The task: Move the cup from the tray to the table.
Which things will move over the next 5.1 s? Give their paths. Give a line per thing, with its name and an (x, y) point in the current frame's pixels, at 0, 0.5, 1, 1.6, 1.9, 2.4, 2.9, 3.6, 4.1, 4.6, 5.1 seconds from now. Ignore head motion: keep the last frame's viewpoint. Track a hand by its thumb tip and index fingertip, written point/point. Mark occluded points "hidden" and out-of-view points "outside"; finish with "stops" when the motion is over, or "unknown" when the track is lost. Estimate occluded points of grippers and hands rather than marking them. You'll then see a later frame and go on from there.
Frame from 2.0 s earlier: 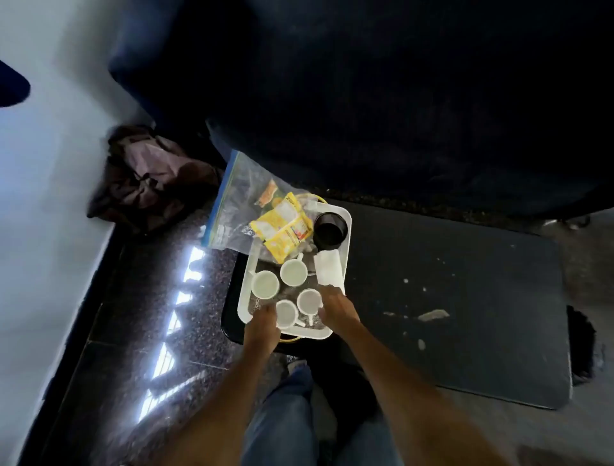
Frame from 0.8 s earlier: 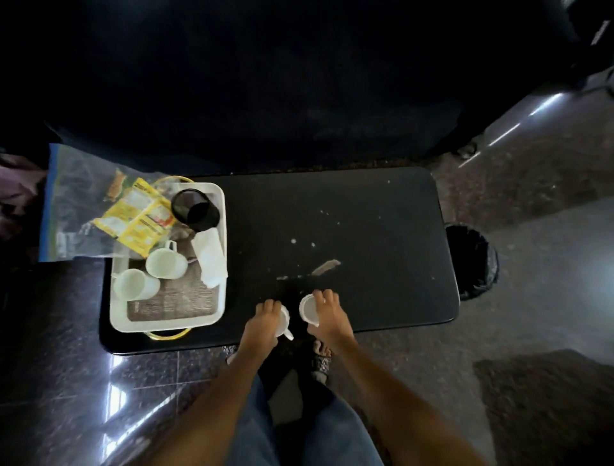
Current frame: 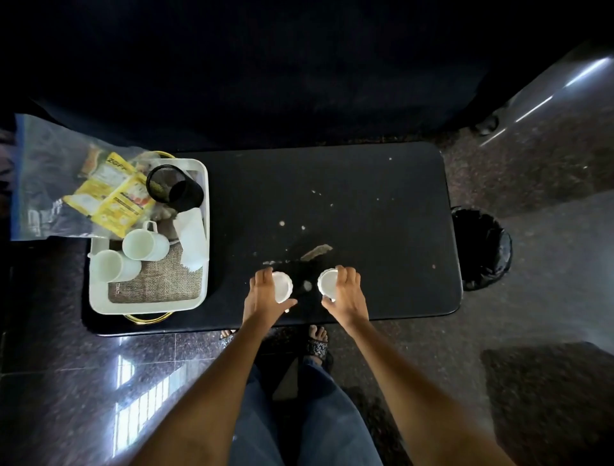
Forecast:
plain white mug: (114, 266) (114, 266) (114, 266) (114, 266) (116, 265) (124, 287) (217, 267) (280, 242) (280, 242) (280, 245) (276, 247)
plain white mug: (145, 244) (145, 244) (145, 244) (145, 244) (143, 245) (150, 259) (244, 248) (324, 242) (321, 242) stops
left hand: (295, 303)/(270, 268) (279, 300)/(267, 266) (251, 297)/(231, 263) (120, 290)/(90, 265) (119, 277)/(90, 249) (123, 306)/(107, 268) (215, 288)/(206, 248) (274, 260)/(278, 223) (279, 260)/(279, 222) (284, 265)/(271, 218) (282, 298)/(267, 266)
right hand: (325, 298)/(337, 269) (319, 304)/(329, 275) (273, 285)/(276, 253) (134, 274)/(146, 238) (133, 262)/(142, 222) (143, 279)/(143, 236) (239, 269)/(245, 227) (325, 258)/(326, 222) (324, 260)/(322, 223) (321, 264)/(325, 223) (313, 302)/(328, 274)

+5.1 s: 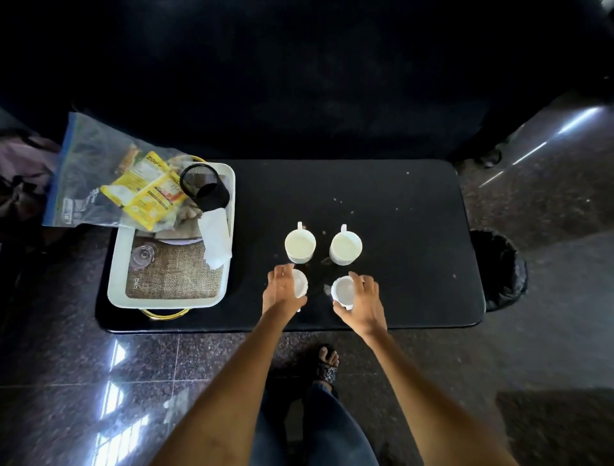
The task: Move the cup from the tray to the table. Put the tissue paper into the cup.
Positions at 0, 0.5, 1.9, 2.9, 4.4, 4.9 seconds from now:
left hand: (304, 298)/(290, 265) (307, 305)/(296, 275) (302, 261)/(296, 226) (307, 305)/(291, 280) (168, 251)/(165, 245) (211, 239)/(197, 242)
right hand: (336, 303)/(351, 275) (341, 311)/(357, 281) (342, 262)/(359, 234) (338, 310)/(356, 286) (191, 219)/(212, 192) (186, 199)/(212, 164)

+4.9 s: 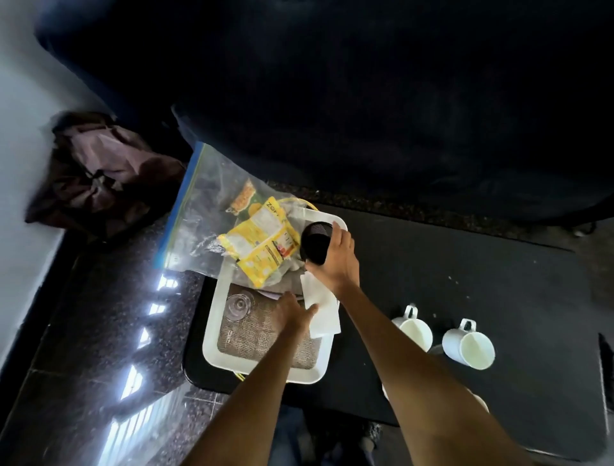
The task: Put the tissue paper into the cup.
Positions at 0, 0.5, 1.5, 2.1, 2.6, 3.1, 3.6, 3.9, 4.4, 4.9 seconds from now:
black mesh cup: (318, 243) (400, 255) (598, 367) outside stops
white tissue paper: (322, 306) (331, 297) (548, 376) (545, 364) (556, 361) (579, 348) (597, 341) (596, 326) (611, 322) outside
left hand: (318, 304)/(297, 300) (324, 297)/(315, 299) (540, 372)/(536, 375) (538, 360)/(540, 366) (554, 365)/(554, 361) (594, 353)/(563, 346) (581, 320)/(591, 331) (600, 322)/(588, 327) (591, 308)/(562, 308) outside
right hand: (304, 260)/(336, 223) (379, 271)/(420, 241) (572, 376)/outside (603, 424)/(595, 380) (593, 411)/(572, 384) outside outside/(608, 351) (597, 349)/(591, 339) outside outside

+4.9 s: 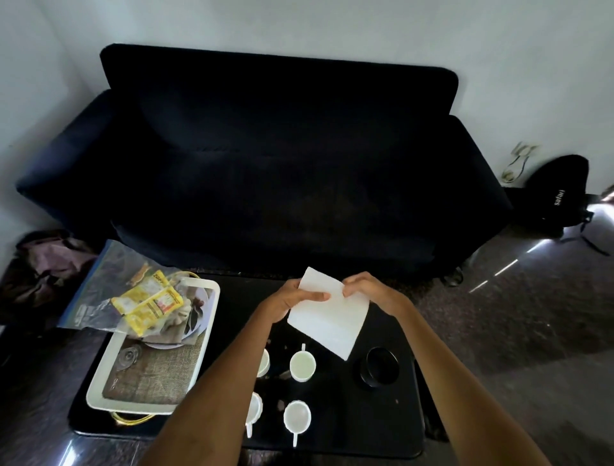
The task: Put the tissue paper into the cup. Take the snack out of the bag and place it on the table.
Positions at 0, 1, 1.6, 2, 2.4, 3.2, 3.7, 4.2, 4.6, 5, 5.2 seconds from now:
white tissue paper: (329, 313) (327, 317) (333, 325) (346, 337) (383, 381) (392, 371) (386, 362) (393, 363) stops
left hand: (328, 300)/(324, 288) (322, 308)/(314, 301) (332, 312)/(334, 309) (338, 344)/(336, 335) (384, 397)/(357, 347) (403, 379)/(397, 380) (386, 368)/(382, 373) (351, 342)/(355, 345) (270, 330)/(276, 330) (187, 325)/(194, 329) (146, 334)/(152, 335)
right hand: (343, 295)/(338, 297) (325, 316)/(328, 308) (337, 309)/(337, 306) (353, 336)/(355, 328) (406, 395)/(406, 380) (404, 354)/(399, 345) (412, 356)/(410, 340) (367, 337)/(367, 327) (292, 326)/(294, 313) (204, 317)/(210, 303) (174, 316)/(181, 304)

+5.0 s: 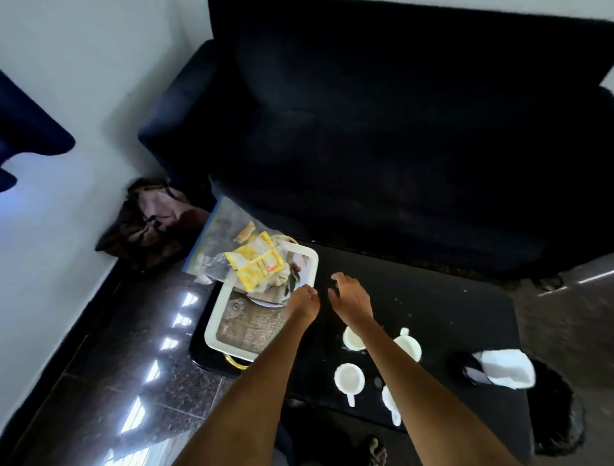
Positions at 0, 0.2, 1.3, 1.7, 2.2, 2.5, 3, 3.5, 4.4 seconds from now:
clear zip bag of snacks: (236, 248) (236, 248) (257, 246) (270, 263) (274, 290) (275, 290) (267, 294) (265, 295) (263, 297)
left hand: (312, 293)/(315, 297) (270, 294)/(272, 295) (227, 255)/(227, 247) (251, 245)/(255, 252) (261, 259)/(263, 269) (257, 250)/(260, 265) (243, 256)/(247, 259) (235, 238)/(238, 243) (240, 245)/(244, 248)
right hand: (332, 288)/(334, 275) (298, 281)/(302, 271) (230, 236)/(240, 243) (257, 245)/(260, 253) (260, 267)/(265, 261) (258, 261)/(263, 262) (245, 249)/(249, 250) (239, 236)/(241, 242) (244, 246)/(241, 244)

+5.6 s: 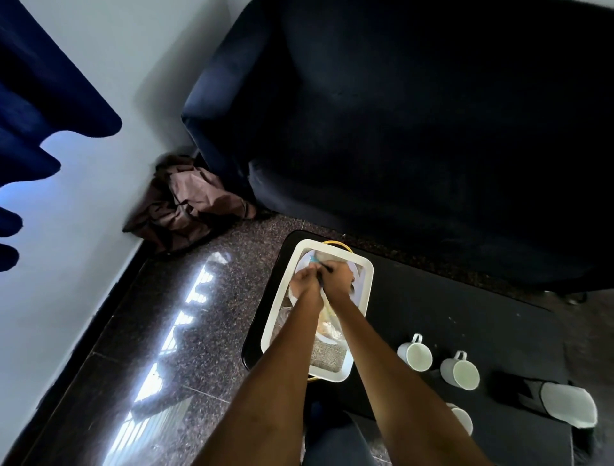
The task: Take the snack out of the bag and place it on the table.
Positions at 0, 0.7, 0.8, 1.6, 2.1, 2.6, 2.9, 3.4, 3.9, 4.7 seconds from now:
left hand: (316, 268)/(320, 271) (313, 270)/(313, 272) (313, 269)/(312, 272) (313, 277)/(310, 287) (305, 292)/(300, 300) (299, 293)/(296, 291) (322, 290)/(300, 301) (295, 308)/(288, 311) (305, 322)/(296, 318) (307, 296)/(310, 300)
right hand: (320, 268)/(315, 269) (325, 273)/(319, 271) (324, 272)/(319, 270) (320, 285)/(321, 284) (345, 273)/(341, 271) (331, 280)/(326, 284) (318, 286)/(328, 288) (375, 305)/(370, 310) (368, 321)/(367, 320) (314, 290)/(334, 271)

